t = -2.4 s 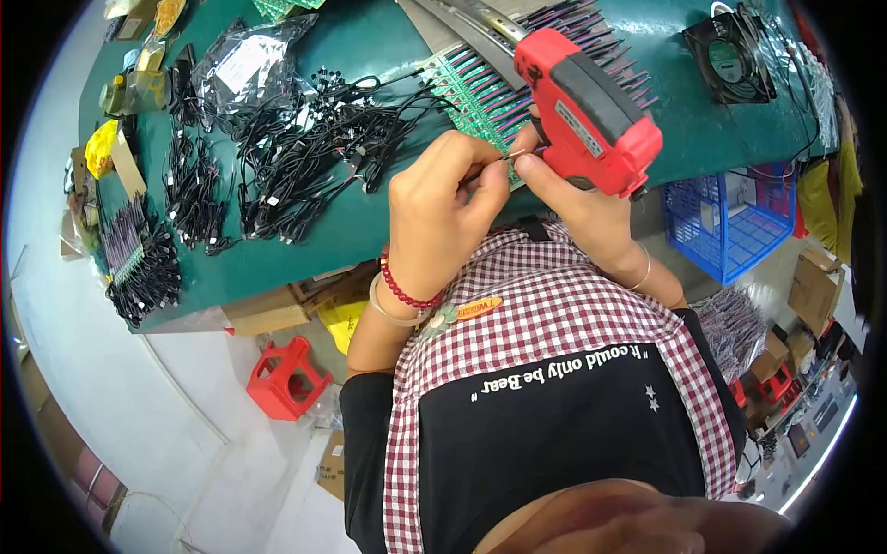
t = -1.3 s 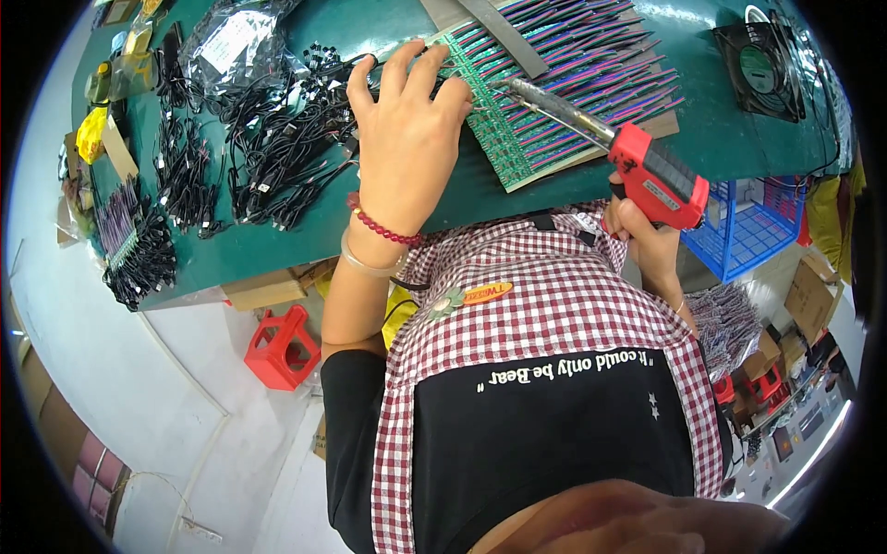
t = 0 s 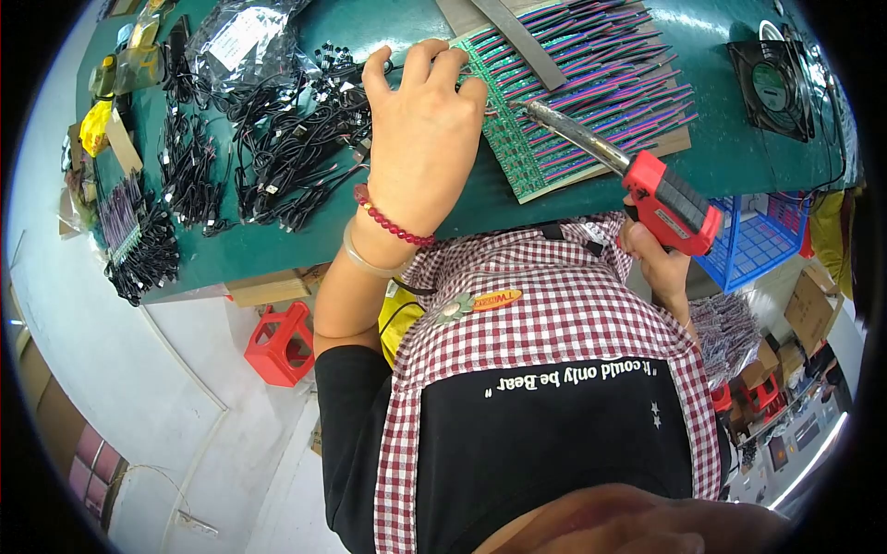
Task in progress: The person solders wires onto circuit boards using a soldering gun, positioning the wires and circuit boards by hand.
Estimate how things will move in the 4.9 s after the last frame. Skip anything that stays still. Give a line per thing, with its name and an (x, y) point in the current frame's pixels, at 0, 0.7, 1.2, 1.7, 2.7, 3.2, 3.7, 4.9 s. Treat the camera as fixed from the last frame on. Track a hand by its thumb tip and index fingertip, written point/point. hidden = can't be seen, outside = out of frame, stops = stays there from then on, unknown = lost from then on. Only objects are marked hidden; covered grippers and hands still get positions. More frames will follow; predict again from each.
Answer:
red soldering gun: (654, 191) (658, 189) (641, 184) (654, 186) (653, 116) (667, 128) (744, 222) (720, 209)
black USB cable with stripped leads: (482, 108) (481, 110) (472, 101) (472, 99) (542, 179) (500, 154) (457, 110) (476, 113)
left hand: (466, 102)/(468, 97) (471, 100)/(467, 97) (470, 101)/(463, 103) (472, 103)/(466, 100) (542, 177)/(535, 171) (497, 148)/(495, 150) (440, 115)/(449, 123) (467, 113)/(476, 124)
right hand: (627, 230)/(633, 196) (629, 229)/(634, 199) (619, 231)/(625, 205) (630, 224)/(633, 195) (571, 177)/(575, 170) (625, 195)/(640, 153) (721, 261)/(707, 210) (690, 257)/(674, 200)

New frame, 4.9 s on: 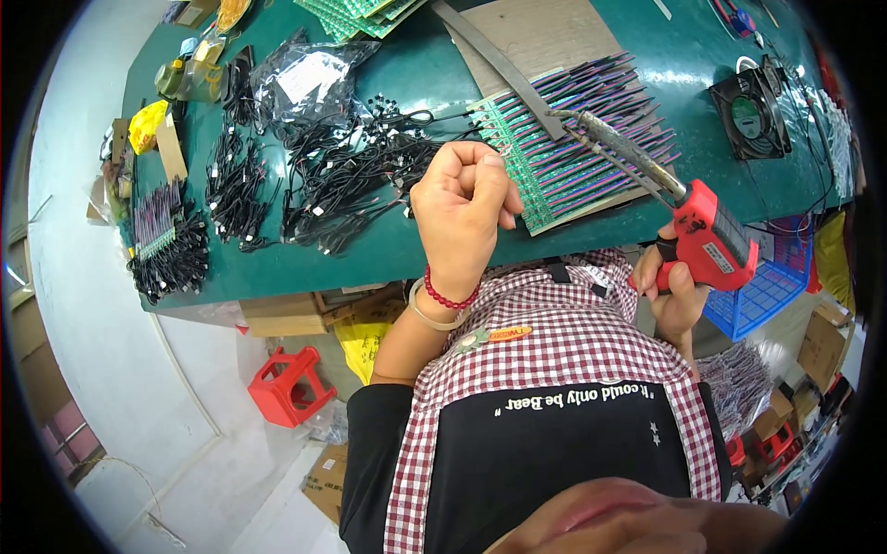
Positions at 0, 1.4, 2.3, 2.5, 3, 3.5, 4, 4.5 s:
red soldering gun: (703, 226) (735, 192) (693, 133) (687, 129) (704, 160) (657, 164) (641, 155) (681, 208)
black USB cable with stripped leads: (500, 154) (557, 210) (595, 195) (593, 198) (534, 191) (561, 204) (565, 208) (503, 151)
left hand: (493, 152)/(500, 162) (555, 205)/(554, 204) (594, 194)/(590, 192) (593, 203)/(584, 194) (526, 187)/(519, 185) (555, 204)/(548, 201) (557, 211)/(553, 210) (500, 168)/(498, 159)
right hand: (680, 270)/(663, 226) (669, 219)/(688, 168) (611, 189)/(619, 167) (613, 192)/(625, 144) (669, 205)/(662, 157) (597, 211)/(603, 183) (580, 216)/(582, 201) (662, 243)/(651, 212)

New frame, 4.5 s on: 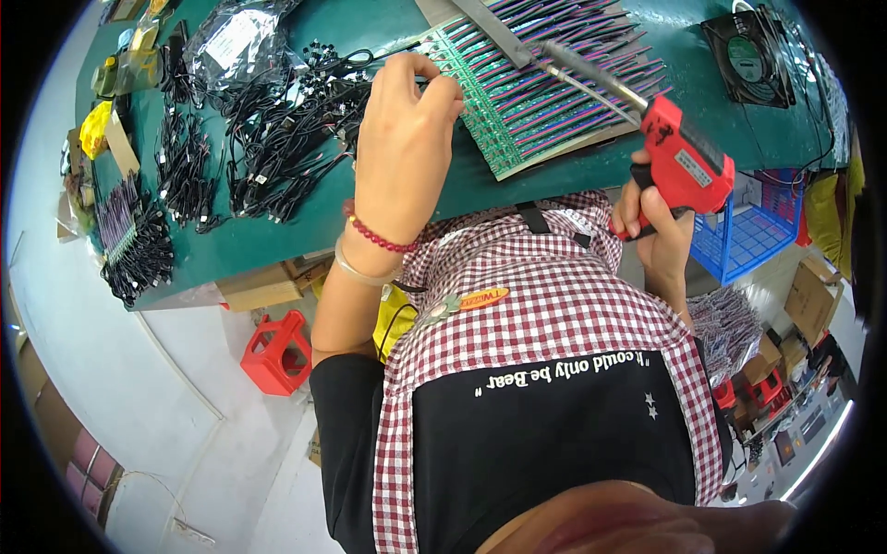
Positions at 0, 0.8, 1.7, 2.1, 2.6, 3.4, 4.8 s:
red soldering gun: (672, 145) (624, 160) (621, 167) (644, 165) (633, 171) (625, 171) (646, 171)
right hand: (652, 185)/(637, 149) (606, 205)/(603, 192) (600, 214)/(605, 187) (615, 210)/(616, 192) (611, 216)/(611, 196) (603, 217)/(604, 201) (618, 214)/(619, 187)

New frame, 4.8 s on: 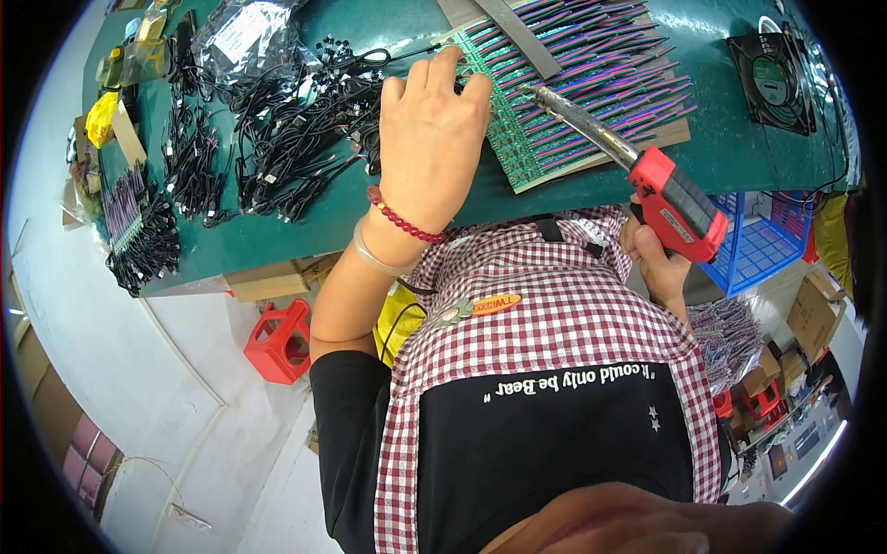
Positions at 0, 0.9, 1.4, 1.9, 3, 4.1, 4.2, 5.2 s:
red soldering gun: (663, 190) (646, 189) (635, 189) (653, 193) (658, 190) (643, 180) stops
right hand: (632, 232)/(634, 203) (622, 233)/(624, 213) (615, 235)/(618, 215) (625, 236)/(627, 220) (637, 229)/(636, 192) (621, 224)/(621, 205) stops

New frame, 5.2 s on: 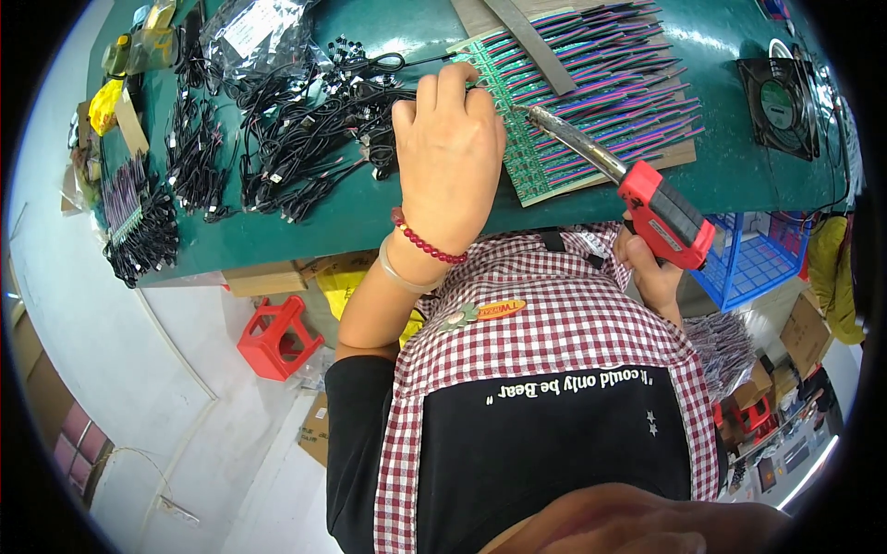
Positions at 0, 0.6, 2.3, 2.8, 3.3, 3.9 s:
red soldering gun: (649, 201) (648, 205) (637, 205) (637, 203) (639, 203) (701, 197)
black USB cable with stripped leads: (493, 102) (498, 116) (499, 111) (497, 109) (498, 110) (452, 125)
left hand: (489, 118)/(482, 107) (491, 126)/(485, 122) (482, 114)/(479, 106) (486, 117)/(477, 108) (486, 116)/(478, 107) (389, 141)/(385, 118)
right hand: (623, 243)/(625, 225) (622, 248)/(622, 233) (613, 250)/(617, 228) (613, 249)/(617, 224) (613, 247)/(618, 224) (677, 236)/(662, 199)

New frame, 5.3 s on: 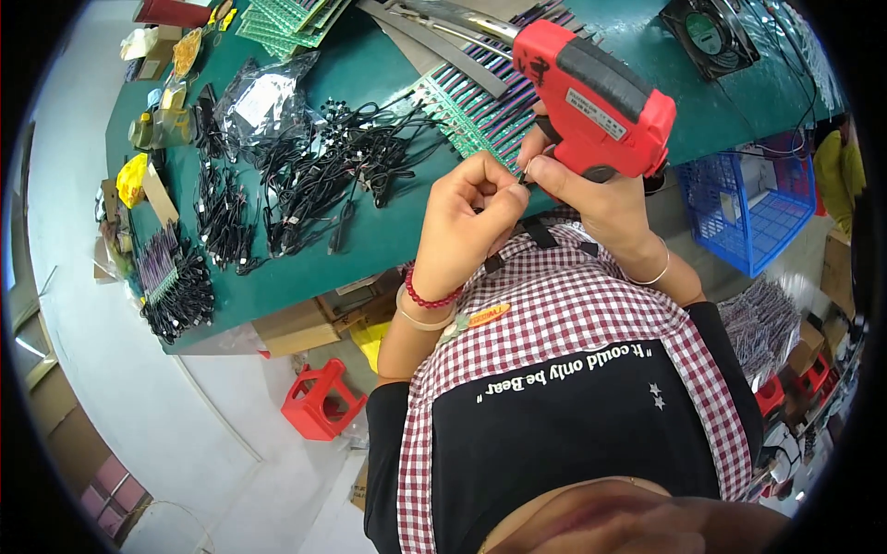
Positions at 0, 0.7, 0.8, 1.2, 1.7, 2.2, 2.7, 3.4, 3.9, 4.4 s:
red soldering gun: (579, 94) (570, 110) (589, 111) (632, 158) (623, 170) (618, 179) (619, 186) (626, 186) (640, 182) (633, 184)
black USB cable with stripped leads: (518, 181) (483, 180) (472, 170) (455, 144) (448, 132) (454, 138) (456, 138) stops
left hand: (518, 191)/(511, 193) (494, 170)/(489, 170) (478, 168)/(471, 166) (456, 153)/(452, 154) (450, 145)/(445, 145) stops
right hand: (536, 165)/(530, 140) (544, 179)/(541, 158) (559, 174)/(558, 143) (623, 199)/(609, 175) (613, 214)/(604, 193) (607, 226)/(608, 201) (609, 232)/(609, 207) (611, 232)/(612, 205) (622, 227)/(620, 199) (621, 228)/(618, 199)

